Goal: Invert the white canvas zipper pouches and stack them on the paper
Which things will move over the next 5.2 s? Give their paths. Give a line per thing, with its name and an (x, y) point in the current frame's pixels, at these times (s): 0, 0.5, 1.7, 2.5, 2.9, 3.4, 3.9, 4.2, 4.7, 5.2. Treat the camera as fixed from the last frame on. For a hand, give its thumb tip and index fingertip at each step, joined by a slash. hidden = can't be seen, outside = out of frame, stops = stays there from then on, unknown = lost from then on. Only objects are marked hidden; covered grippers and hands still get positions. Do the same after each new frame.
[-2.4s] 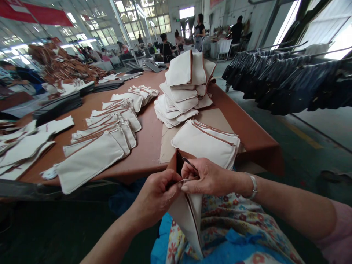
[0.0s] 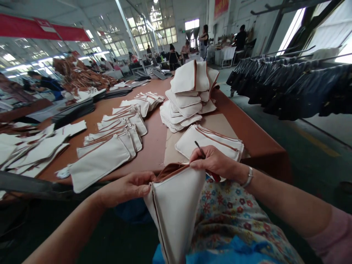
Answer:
white canvas zipper pouch: (175, 205) (188, 213) (195, 209) (192, 212) (199, 212) (179, 177) (177, 62) (189, 69) stops
white canvas zipper pouch: (201, 145) (201, 145) (201, 145) (201, 145) (201, 145) (201, 145) (201, 145) (202, 145) (210, 142) (158, 183)
red-handled metal poking tool: (205, 156) (196, 162) (204, 159) (218, 166) (209, 163) (208, 112) (208, 82) (232, 124) (222, 128) hidden
left hand: (157, 189)/(163, 191) (189, 196)/(186, 186) (193, 176)/(196, 182) (201, 176)/(192, 184) (201, 178)/(192, 186) (172, 173)/(174, 169) (188, 159)/(189, 150) (219, 148)/(220, 144) (224, 149)/(223, 151) (155, 167)/(154, 166)
right hand: (191, 166)/(191, 166) (188, 182)/(187, 176) (197, 175)/(196, 176) (207, 172)/(202, 175) (200, 179)/(207, 184) (177, 191)/(177, 181) (196, 62)/(197, 69) (217, 113)/(219, 114) (219, 135)/(218, 135) (217, 142)/(216, 141)

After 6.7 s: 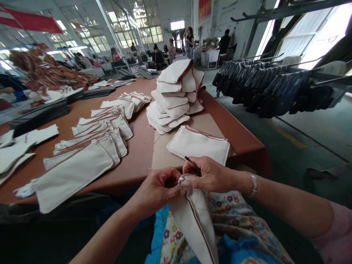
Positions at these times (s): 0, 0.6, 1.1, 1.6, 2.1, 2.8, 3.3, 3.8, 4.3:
white canvas zipper pouch: (194, 220) (194, 220) (193, 220) (194, 216) (197, 217) (203, 219) (207, 218) (205, 212) (206, 205)
red-handled metal poking tool: (192, 164) (199, 176) (198, 177) (191, 164) hidden hidden hidden (198, 161) (202, 159)
left hand: (189, 191)/(183, 187) (189, 186)/(181, 188) (183, 184)/(181, 189) (187, 180)/(184, 186) (189, 177)/(187, 185) (194, 181)/(188, 186) (204, 188)/(193, 188) (192, 180)/(195, 186) (190, 174)/(195, 178)
right hand: (184, 185)/(187, 179) (185, 181)/(188, 183) (185, 179)/(187, 181) (188, 171)/(192, 178) (196, 180)/(206, 179) (201, 183)/(204, 185) (196, 169)/(208, 187) (195, 180)/(198, 178) (197, 175)/(197, 173)

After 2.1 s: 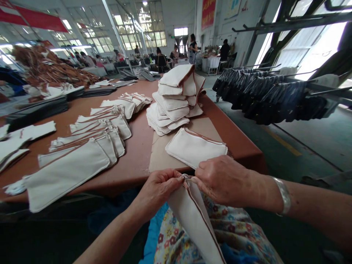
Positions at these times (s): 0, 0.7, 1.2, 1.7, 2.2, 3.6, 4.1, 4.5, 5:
white canvas zipper pouch: (194, 219) (199, 221) (202, 221) (200, 214) (200, 208) (205, 205) (208, 208) (195, 215) (172, 221)
red-handled metal poking tool: hidden hidden hidden (196, 163) (200, 162) (208, 162) (218, 157) (186, 155) (200, 155)
left hand: (187, 178)/(185, 186) (192, 183)/(186, 188) (201, 190)/(190, 190) (190, 182)/(192, 188) (188, 176)/(193, 180) (201, 179)/(193, 190) (192, 193)/(187, 191) unknown
right hand: (194, 181)/(203, 182) (198, 185)/(201, 188) (194, 171)/(206, 190) (193, 182)/(196, 180) (195, 177)/(195, 175) (200, 183)/(202, 185) (209, 177)/(209, 179) (187, 170)/(181, 165) (195, 172)/(196, 171)

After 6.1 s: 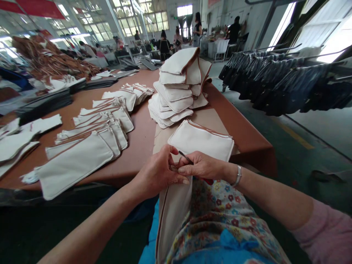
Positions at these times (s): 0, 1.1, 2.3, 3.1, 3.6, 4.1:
white canvas zipper pouch: (174, 209) (201, 207) (199, 212) (204, 213) stops
red-handled metal poking tool: (186, 158) (199, 155) (216, 171) (208, 165) (216, 168) (215, 169)
left hand: (189, 182)/(176, 155) (198, 171)/(194, 176) (202, 175)/(198, 185) (196, 178)/(196, 184) (190, 179)/(188, 177) (192, 177)/(192, 179)
right hand: (179, 173)/(185, 175) (193, 178)/(198, 170) (206, 177)/(205, 181) (202, 177)/(205, 179) (200, 174)/(198, 178) (198, 173)/(199, 179)

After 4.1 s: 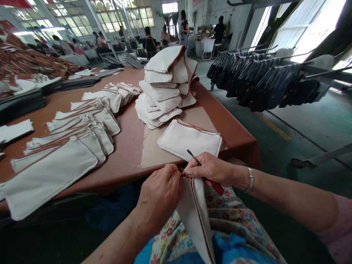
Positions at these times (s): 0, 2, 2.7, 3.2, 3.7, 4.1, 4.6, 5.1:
white canvas zipper pouch: (195, 213) (156, 61) (161, 65) stops
white canvas zipper pouch: (189, 141) (189, 141) (192, 138) (192, 144) (61, 233) hidden (149, 208) (173, 219)
red-handled metal poking tool: (202, 169) (184, 77) (227, 120) (215, 130) (196, 147) (164, 174) (175, 170) (179, 167)
left hand: (180, 178)/(180, 180) (184, 149)/(186, 139) (206, 139)/(206, 140) (186, 152)/(188, 154) (111, 203)/(117, 198) (154, 234)/(138, 233) unknown
right hand: (185, 174)/(187, 180) (176, 64)/(177, 70) (214, 115)/(212, 116) (196, 133)/(198, 134) (196, 133)/(197, 136) (158, 213)/(144, 194) (165, 193)/(169, 187) (169, 177)/(176, 178)

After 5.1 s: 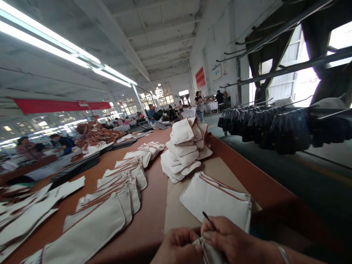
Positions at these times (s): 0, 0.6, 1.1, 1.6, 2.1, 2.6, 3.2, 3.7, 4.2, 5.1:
white canvas zipper pouch: (210, 253) outside outside outside outside outside outside outside outside outside
red-handled metal poking tool: (210, 222) (217, 220) (226, 224) (223, 225) (221, 226) (229, 224) (211, 201) (224, 211) (215, 216) (224, 214)
left hand: (205, 241)/(199, 253) (213, 239)/(208, 250) (207, 232)/(206, 250) (219, 247)/outside (218, 246)/outside (211, 247)/(203, 263) (212, 246)/(209, 257) outside (210, 254)/(207, 245) (217, 229)/(216, 239)
right hand: (202, 232)/(208, 236) (207, 243)/(213, 240) (216, 240)/(213, 243) (228, 258)/(222, 257) (217, 249)/(225, 254) (218, 240)/(228, 247) (206, 245)/(191, 204) (210, 221)/(214, 224) (205, 232)/(203, 231) (218, 231)/(219, 232)

